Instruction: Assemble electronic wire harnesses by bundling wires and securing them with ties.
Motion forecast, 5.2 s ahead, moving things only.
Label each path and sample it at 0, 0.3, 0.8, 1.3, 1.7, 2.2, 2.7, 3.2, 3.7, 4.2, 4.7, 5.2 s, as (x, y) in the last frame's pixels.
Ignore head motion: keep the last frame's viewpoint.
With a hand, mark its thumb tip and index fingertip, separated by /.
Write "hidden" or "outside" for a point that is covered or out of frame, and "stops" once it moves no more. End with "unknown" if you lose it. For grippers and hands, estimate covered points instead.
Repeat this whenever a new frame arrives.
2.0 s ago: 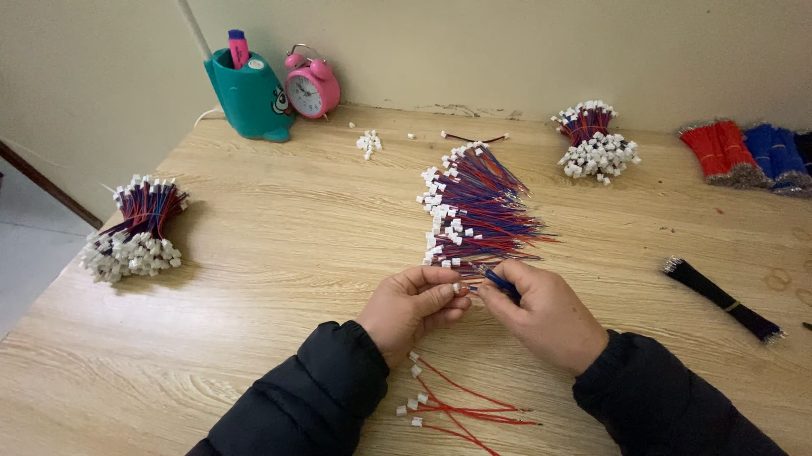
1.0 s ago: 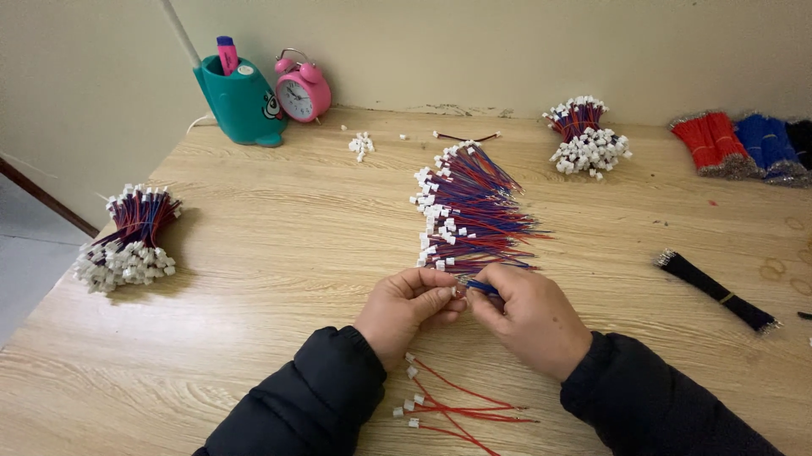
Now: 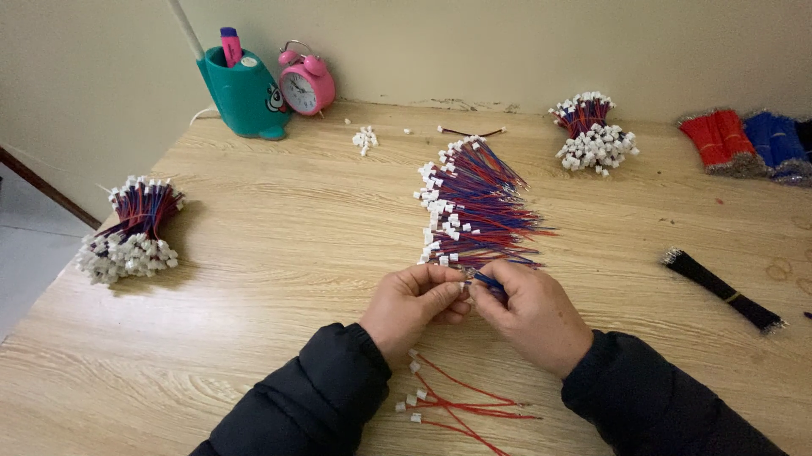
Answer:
bunch of blue wires: (491, 284) (507, 257) (459, 350) (501, 289) (474, 286) (497, 281) (502, 280) (501, 285) (499, 285) (495, 286) (487, 301) (467, 366)
red wire with white connector: (466, 289) (485, 289) (484, 291) hidden hidden hidden hidden hidden hidden hidden hidden hidden
red wire with white connector: (462, 384) (462, 384) (448, 365) (468, 289) (462, 296) (465, 288) (465, 288) (465, 291) (467, 290) (469, 293) (466, 291) (490, 298)
left hand: (458, 286)/(462, 282) (445, 274)/(447, 267) (443, 276)/(447, 264) (453, 287)/(458, 282) (461, 290)/(463, 289) (460, 290)/(464, 286) (453, 288)/(461, 279) (455, 290)/(461, 280) (455, 289)/(462, 280) (460, 291)/(466, 282) (449, 283)/(457, 281) (457, 296)/(467, 288)
right hand: (474, 289)/(492, 299) (510, 261)/(500, 261) (458, 364)/(469, 358) (485, 301)/(488, 302) (479, 293)/(473, 299) (479, 290)/(478, 290) (482, 290)/(481, 290) (483, 291)/(481, 293) (478, 296)/(486, 298) (477, 292)/(483, 294) (478, 302)/(476, 311) (463, 385)/(480, 374)

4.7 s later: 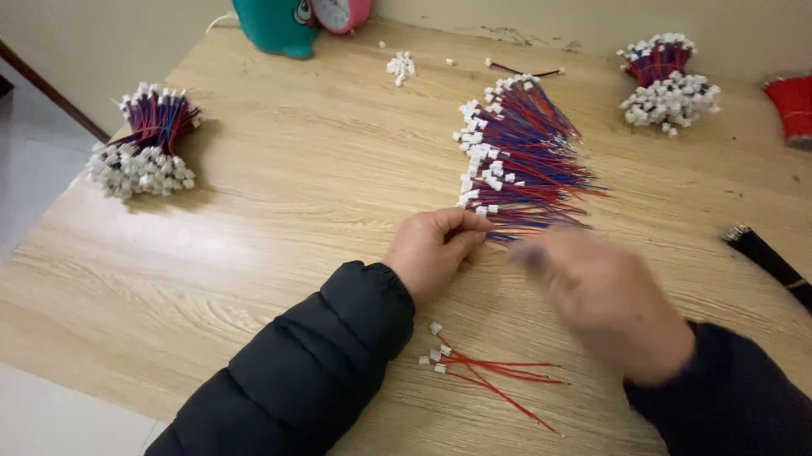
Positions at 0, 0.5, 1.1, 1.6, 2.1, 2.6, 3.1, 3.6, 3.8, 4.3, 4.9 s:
bunch of blue wires: (530, 257) (493, 322) (512, 270) (502, 222) (514, 224) (508, 227) (501, 236) (527, 225) (526, 226) (521, 226) (516, 228)
red wire with white connector: (500, 244) (527, 255) hidden hidden hidden hidden hidden hidden hidden hidden hidden
red wire with white connector: (500, 364) hidden hidden hidden (510, 291) (516, 260) (495, 247) (497, 238) stops
left hand: (482, 235)/(491, 234) (491, 249)/(502, 242) (470, 342)/(469, 292) (466, 326)/(461, 321) (460, 265)/(468, 267) (476, 247)/(486, 240) (485, 244)/(484, 239) (476, 231)/(480, 229) stops
right hand: (524, 258)/(514, 268) (486, 340)/(505, 331) (498, 284)/(504, 281) (491, 232)/(508, 239) (518, 235)/(518, 236) (509, 229)/(500, 241) (498, 238)/(499, 255) (506, 234)/(506, 235) (504, 238)/(503, 235) stops

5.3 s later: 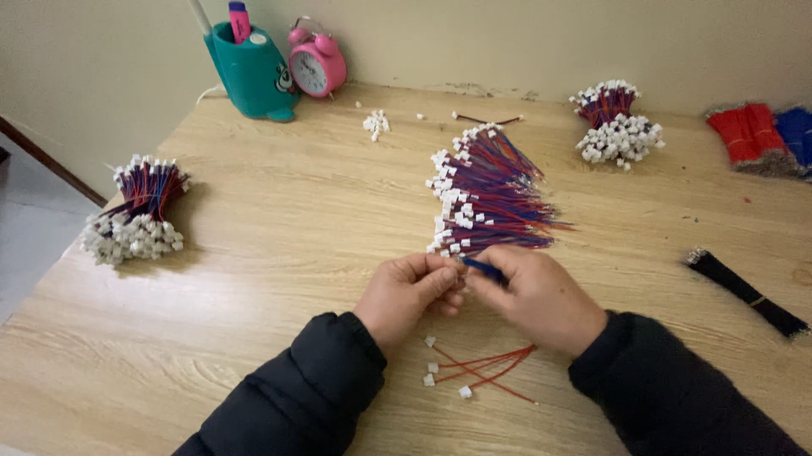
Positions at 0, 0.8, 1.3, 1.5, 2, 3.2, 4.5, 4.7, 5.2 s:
bunch of blue wires: (486, 269) (482, 259) (503, 231) (483, 257) (481, 270) (496, 265) (502, 263) (497, 263) (480, 280)
red wire with white connector: (463, 279) (483, 294) (483, 294) (483, 294) hidden hidden hidden hidden hidden
red wire with white connector: (477, 374) (481, 362) (493, 316) (493, 300) (463, 285) (467, 276) (468, 280) (468, 280) hidden
red wire with white connector: (475, 369) (475, 369) (475, 369) (475, 369) (475, 369) (475, 369) (505, 351) (505, 347) (481, 306)
left hand: (454, 272)/(460, 269) (436, 343)/(433, 333) (447, 290)/(451, 275) (454, 282)/(459, 267) (455, 276)/(454, 272) (453, 274)/(459, 265) (462, 362)/(461, 349) (456, 341)/(462, 340) (455, 297)/(461, 288)
right hand: (472, 282)/(472, 279) (476, 268)/(476, 287) (499, 238)/(491, 248) (481, 263)/(481, 275) (471, 275)/(472, 284) (476, 276)/(478, 273) (494, 282)/(515, 294) (492, 276)/(511, 297) (480, 290)/(503, 302)

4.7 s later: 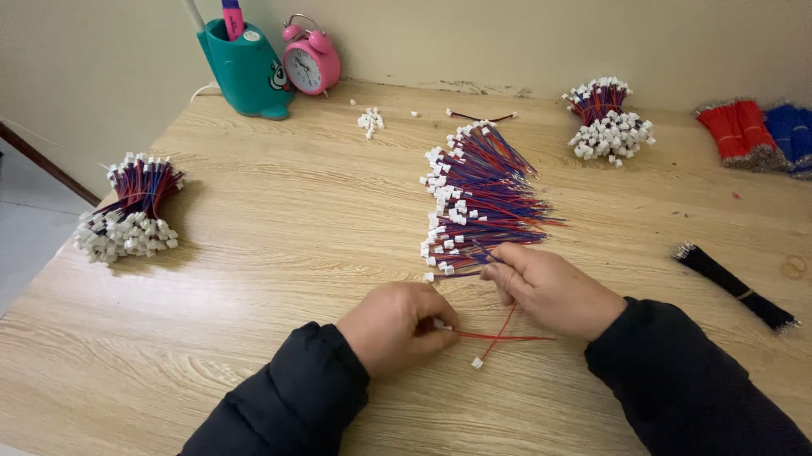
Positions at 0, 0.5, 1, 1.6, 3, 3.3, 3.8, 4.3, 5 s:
bunch of blue wires: (490, 257) (473, 273) (488, 271) (497, 264) (512, 248) (484, 310) (493, 281) (474, 272) (494, 267)
red wire with white connector: (495, 337) (472, 297) (459, 289) (457, 277) (478, 267) (483, 278) hidden hidden hidden
red wire with white connector: (502, 328) (502, 328) (502, 328) (502, 328) (502, 328) (481, 340) (479, 298) (467, 285) (462, 284)
left hand: (449, 334)/(455, 333) (448, 291)/(454, 281) (451, 283)/(453, 281) (442, 275)/(454, 267) (441, 270)/(448, 253) (450, 280)/(456, 259) (463, 296)/(468, 283) (457, 288)/(458, 277) (457, 278)/(458, 272)
right hand: (485, 270)/(504, 290) (473, 283)/(495, 296) (463, 283)/(464, 286) (477, 274)/(472, 276) (512, 256)/(501, 257) (489, 333)/(499, 324) (498, 298)/(504, 293) (483, 277)/(480, 282) (473, 275)/(467, 275)

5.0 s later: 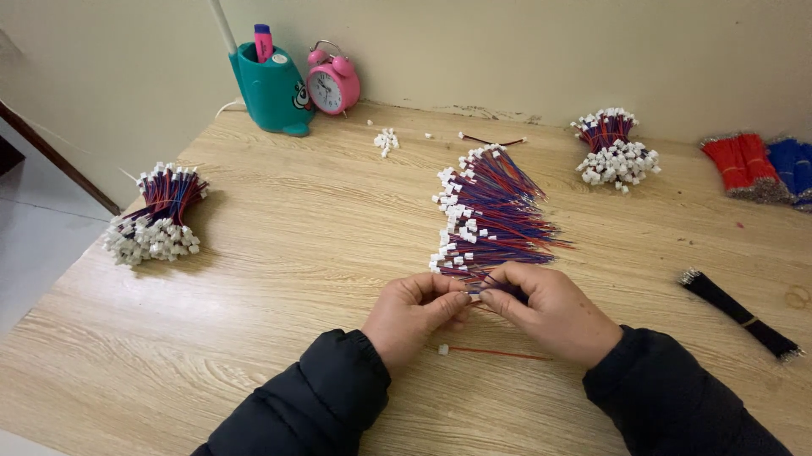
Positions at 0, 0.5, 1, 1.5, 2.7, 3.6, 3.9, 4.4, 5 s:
bunch of blue wires: (505, 286) (508, 282) (507, 281) (499, 284) (495, 282) (485, 281) (472, 297) (503, 290) (504, 288)
red wire with white connector: (496, 352) (496, 352) (496, 352) (496, 352) (496, 352) (499, 335) (467, 304) stops
left hand: (468, 296)/(469, 290) (458, 290)/(464, 280) (459, 292)/(462, 278) (455, 291)/(456, 277) (460, 290)/(462, 279) (454, 324)/(453, 322) (464, 302)/(464, 295) (463, 297)/(464, 294) (455, 298)/(459, 278)
right hand: (484, 293)/(478, 293) (490, 294)/(486, 292) (488, 291)/(486, 292) (480, 292)/(502, 308) (482, 285)/(479, 291) (483, 290)/(479, 296) (475, 297)/(468, 304) (477, 296)/(476, 294) (489, 302)/(487, 297)

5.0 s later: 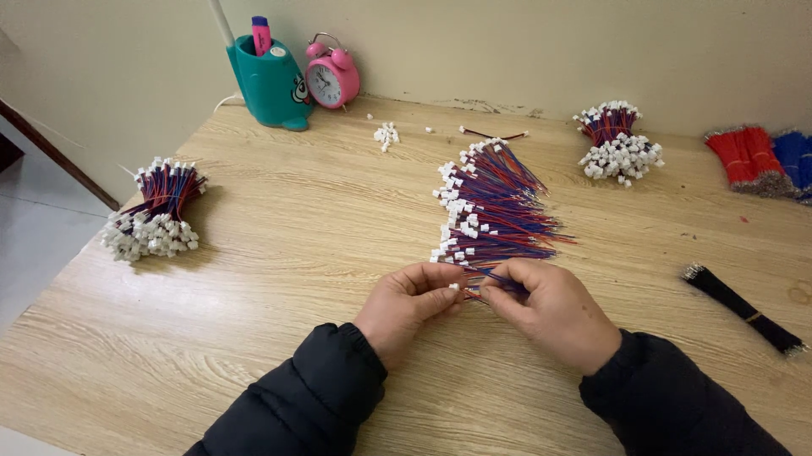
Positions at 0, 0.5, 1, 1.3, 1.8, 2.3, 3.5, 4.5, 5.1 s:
bunch of blue wires: (505, 282) (501, 284) (498, 284) (489, 291) (526, 255) (591, 269) (716, 369) (735, 417) (735, 417)
red wire with white connector: (469, 293) (471, 295) (471, 294) (467, 296) (505, 298) (505, 298) hidden hidden hidden
left hand: (455, 293)/(459, 273) (461, 299)/(464, 278) (462, 298)/(462, 277) (464, 302)/(464, 289) (450, 277)/(457, 263) (499, 304)/(495, 274) (536, 350)/(543, 347) (602, 404)/(624, 396) outside
right hand: (489, 296)/(487, 292) (487, 298)/(488, 293) (479, 296)/(486, 297) (476, 299)/(488, 311) (520, 256)/(520, 279) (586, 277)/(595, 305) (707, 359)/(702, 364) outside outside

